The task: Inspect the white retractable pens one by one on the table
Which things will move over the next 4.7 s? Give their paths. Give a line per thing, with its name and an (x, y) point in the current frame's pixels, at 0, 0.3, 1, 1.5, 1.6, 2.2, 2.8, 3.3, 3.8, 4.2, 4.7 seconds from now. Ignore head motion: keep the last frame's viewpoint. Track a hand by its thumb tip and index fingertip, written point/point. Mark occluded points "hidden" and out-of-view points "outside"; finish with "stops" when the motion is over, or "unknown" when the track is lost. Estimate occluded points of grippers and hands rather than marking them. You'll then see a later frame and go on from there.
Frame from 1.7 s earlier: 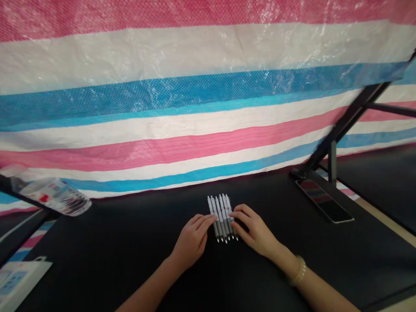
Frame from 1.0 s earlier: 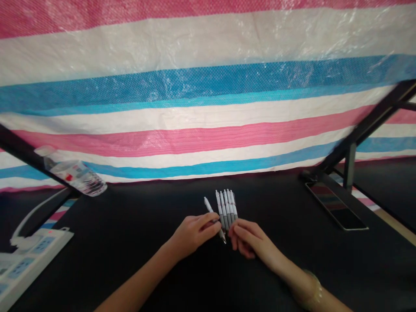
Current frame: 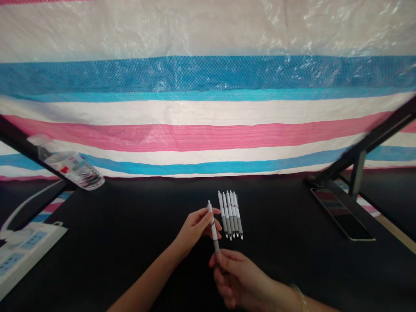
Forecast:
white retractable pen with gray grip: (214, 231) (215, 233) (216, 234) (215, 233) (215, 233) (214, 232) (215, 235) (207, 224) (208, 223) (214, 236) (212, 235)
left hand: (215, 212)/(219, 213) (214, 212)/(222, 210) (216, 222)/(223, 209) (216, 219)/(222, 206) (216, 219)/(222, 207) (215, 218)/(220, 205) (216, 219)/(222, 208) (205, 205)/(206, 197) (203, 203)/(202, 197) (216, 223)/(215, 219) (212, 223)/(211, 218)
right hand: (217, 253)/(211, 264) (221, 252)/(211, 262) (220, 257)/(214, 262) (220, 252)/(211, 260) (220, 257)/(214, 262) (219, 258)/(213, 260) (218, 256)/(210, 267) (216, 272)/(220, 273) (217, 276)/(220, 274) (216, 269)/(219, 270) (217, 262)/(221, 267)

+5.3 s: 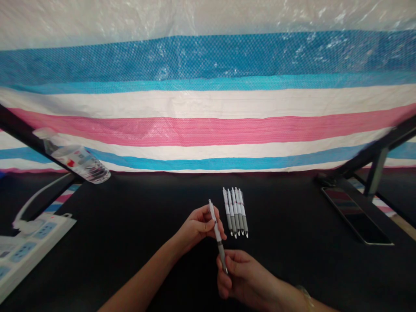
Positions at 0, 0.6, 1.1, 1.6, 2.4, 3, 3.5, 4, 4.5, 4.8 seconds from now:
white retractable pen with gray grip: (218, 235) (217, 231) (217, 230) (218, 231) (217, 229) (215, 231) (215, 229) (215, 229) (213, 218) (216, 214)
left hand: (218, 222)/(216, 219) (216, 219)/(215, 214) (216, 218)/(216, 212) (218, 220)/(219, 213) (218, 219)/(219, 213) (218, 214)/(215, 197) (217, 213)/(212, 196) (217, 213)/(213, 195) (214, 202)/(207, 187) (219, 205)/(220, 188)
right hand: (224, 258)/(221, 270) (227, 246)/(217, 262) (224, 250)/(218, 258) (222, 257)/(222, 261) (225, 252)/(226, 261) (228, 252)/(213, 252) (227, 247)/(211, 253) (229, 250)/(211, 253) (224, 264)/(219, 266) (232, 248)/(217, 234)

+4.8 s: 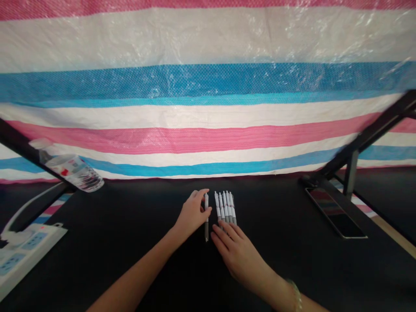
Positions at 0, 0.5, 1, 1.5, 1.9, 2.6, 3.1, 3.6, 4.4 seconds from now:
white retractable pen with gray grip: (219, 214) (220, 219) (221, 226) (204, 241) (208, 247) (207, 241) (205, 240) (205, 240) (200, 233)
left hand: (209, 208)/(211, 192) (218, 235)/(210, 213) (203, 212)/(207, 215) (203, 215)/(207, 217) (207, 221)/(211, 223) (204, 217)/(208, 217) (203, 216)/(207, 216) (204, 216)/(208, 216) (195, 207)/(197, 207)
right hand: (222, 248)/(208, 236) (218, 250)/(210, 249) (235, 247)/(234, 246) (210, 262)/(198, 283) (211, 270)/(206, 291) (213, 257)/(205, 274) (211, 262)/(206, 271) (210, 265)/(204, 271) (209, 288)/(212, 280)

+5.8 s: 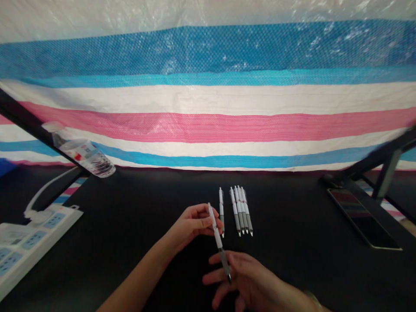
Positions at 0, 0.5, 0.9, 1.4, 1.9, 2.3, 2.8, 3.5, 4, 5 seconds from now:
white retractable pen with gray grip: (218, 240) (219, 240) (218, 239) (218, 236) (219, 236) (216, 237) (216, 236) (210, 222) (218, 217) (218, 213)
white retractable pen with gray grip: (235, 211) (235, 211) (235, 211) (235, 211) (235, 211) (235, 211) (235, 211) (235, 211) (235, 211) (243, 226)
left hand: (217, 220)/(217, 217) (217, 220)/(217, 218) (216, 219)/(216, 216) (216, 218)/(216, 215) (218, 216)/(219, 216) (219, 214)/(214, 203) (219, 212)/(214, 201) (214, 204)/(207, 191) (222, 258)/(230, 217) (209, 204)/(211, 207)
right hand: (227, 263)/(213, 265) (226, 277)/(223, 275) (225, 267)/(221, 269) (226, 258)/(214, 265) (224, 260)/(212, 273) (229, 276)/(209, 262) (229, 275)/(209, 265) (222, 297)/(208, 294) (239, 249)/(226, 240) (263, 238)/(268, 239)

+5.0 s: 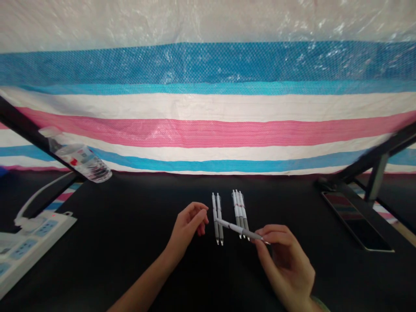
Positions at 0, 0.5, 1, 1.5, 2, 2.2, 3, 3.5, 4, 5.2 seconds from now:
white retractable pen with gray grip: (239, 230) (212, 247) (214, 251) (216, 250) (213, 237) (210, 236) (219, 254) (217, 252) (215, 251) (212, 245)
left hand: (206, 209)/(208, 212) (207, 212)/(204, 231) (209, 216)/(206, 239) (210, 215)/(206, 238) (201, 208)/(199, 229) (200, 207)/(197, 229) (216, 221)/(219, 241) (215, 216)/(216, 239) (214, 215)/(215, 237) (209, 209)/(210, 229)
right hand: (259, 242)/(264, 242) (231, 279)/(222, 262) (222, 276)/(218, 309) (219, 272)/(224, 299) (223, 263)/(222, 299) (219, 279)/(219, 287) (225, 269)/(227, 289) (223, 265)/(216, 283) (222, 270)/(214, 278) (221, 298)/(221, 288)

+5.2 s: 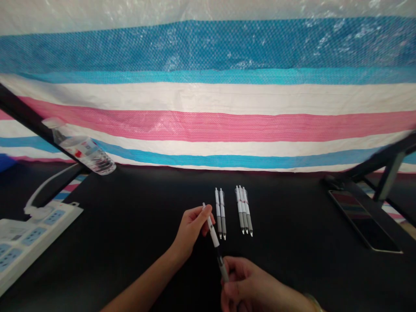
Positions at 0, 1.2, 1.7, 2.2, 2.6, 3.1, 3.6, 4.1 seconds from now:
left hand: (212, 205)/(213, 224) (218, 211)/(218, 229) (212, 208)/(216, 227) (210, 205)/(213, 224) (211, 207)/(214, 225) (211, 206)/(214, 224) (214, 207)/(217, 227) (222, 216)/(215, 194)
right hand: (223, 292)/(223, 281) (223, 277)/(227, 272) (224, 268)/(216, 271) (222, 269)/(222, 277) (223, 260)/(218, 281) (225, 257)/(221, 285) (226, 269)/(229, 296) (229, 262)/(210, 261)

